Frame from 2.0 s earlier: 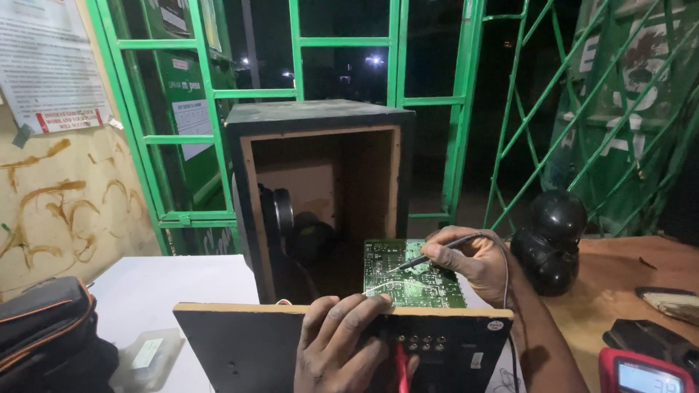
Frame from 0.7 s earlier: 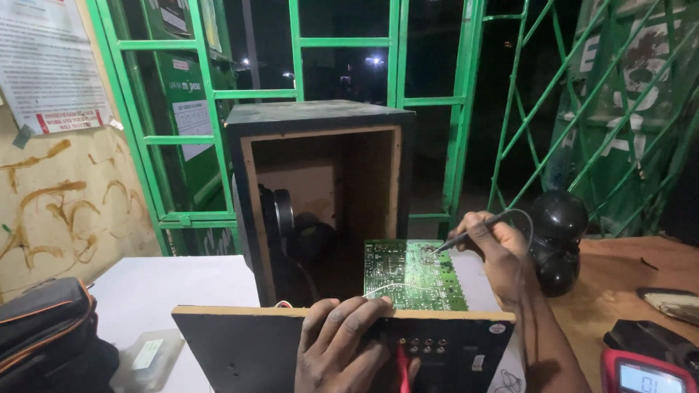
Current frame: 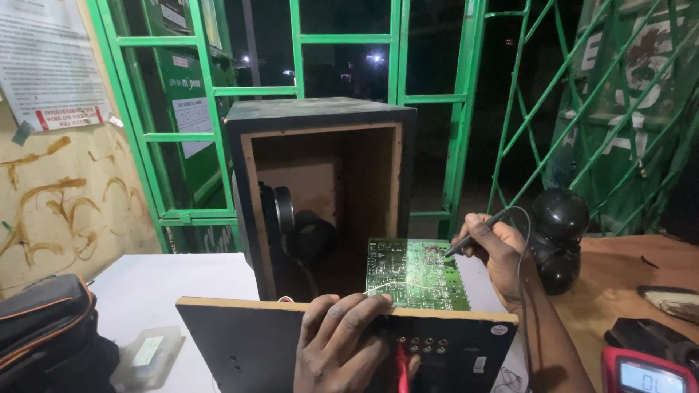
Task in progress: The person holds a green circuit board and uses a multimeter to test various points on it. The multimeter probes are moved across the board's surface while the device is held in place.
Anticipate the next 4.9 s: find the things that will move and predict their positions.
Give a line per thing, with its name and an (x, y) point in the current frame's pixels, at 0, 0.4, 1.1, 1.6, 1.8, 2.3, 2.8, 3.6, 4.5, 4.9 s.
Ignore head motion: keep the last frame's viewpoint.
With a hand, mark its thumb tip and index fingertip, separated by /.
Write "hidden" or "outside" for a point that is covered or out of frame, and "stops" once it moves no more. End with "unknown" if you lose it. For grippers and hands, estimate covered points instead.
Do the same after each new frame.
black multimeter probe: (474, 234) (473, 235) (467, 228) (463, 228) (463, 230) (475, 234) (464, 245) (437, 254) (431, 253) (431, 253)
left hand: (415, 346)/(384, 353) (416, 345)/(384, 352) (418, 344)/(387, 353) (415, 343)/(388, 347) (413, 337)/(387, 348) stops
right hand: (469, 215)/(462, 238) (472, 216)/(464, 238) (471, 214)/(462, 229) (463, 216)/(454, 229) (464, 217)/(454, 232) (479, 218)/(476, 227) (469, 226)/(458, 246) (433, 240)/(429, 258) (425, 240)/(424, 255) (425, 239)/(422, 254)

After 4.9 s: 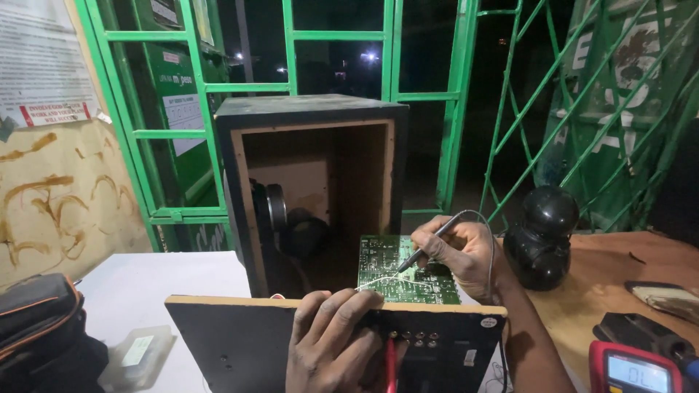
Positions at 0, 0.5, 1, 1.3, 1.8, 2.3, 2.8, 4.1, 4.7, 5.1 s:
black multimeter probe: (423, 250) (414, 254) (415, 252) (413, 237) (410, 242) (414, 237) (415, 243) (418, 250) (427, 241) (426, 244)
right hand: (417, 236)/(414, 250) (407, 245)/(408, 255) (406, 243)/(408, 254) (403, 234)/(396, 236) (401, 239)/(395, 244) (403, 236)/(395, 239) (401, 244)/(394, 244) (420, 240)/(414, 251) (422, 233)/(415, 240) (422, 234)/(416, 245)

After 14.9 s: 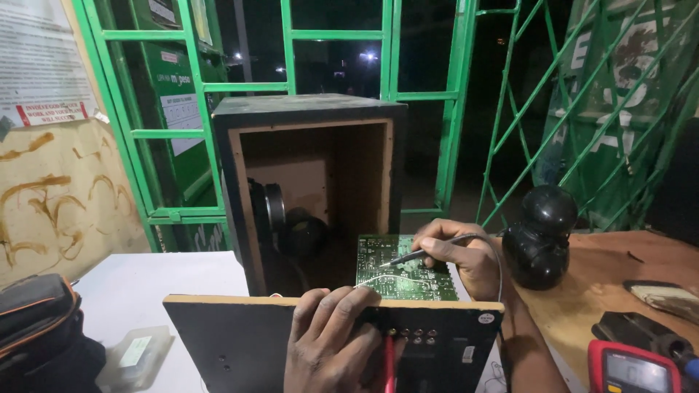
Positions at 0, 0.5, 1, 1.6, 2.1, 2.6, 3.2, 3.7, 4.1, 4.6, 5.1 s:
black multimeter probe: (422, 252) (421, 250) (421, 250) (421, 251) (421, 250) (425, 235) (430, 237) (433, 238) (434, 238) (434, 239) (427, 244)
right hand: (425, 240)/(416, 253) (421, 239)/(414, 251) (421, 238)/(414, 251) (421, 238)/(415, 251) (424, 237)/(415, 249) (419, 233)/(409, 232) (414, 233)/(406, 241) (414, 234)/(406, 243) (413, 234)/(405, 242) (412, 236)/(405, 245) (423, 233)/(412, 244)

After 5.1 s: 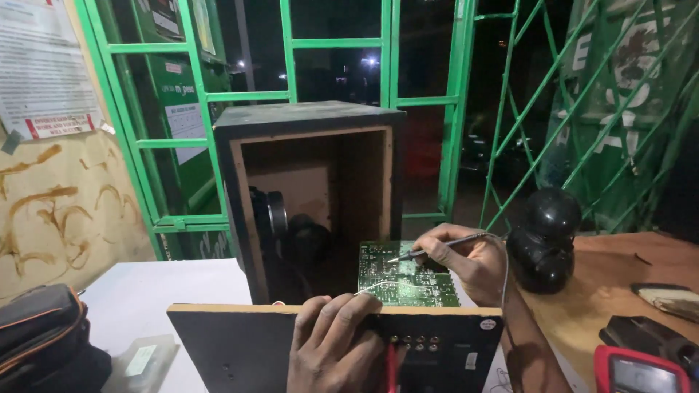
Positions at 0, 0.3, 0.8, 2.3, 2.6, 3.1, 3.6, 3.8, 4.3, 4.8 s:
right hand: (424, 239)/(413, 250) (418, 251)/(410, 264) (414, 252)/(407, 260) (423, 242)/(413, 248) (418, 240)/(410, 247) stops

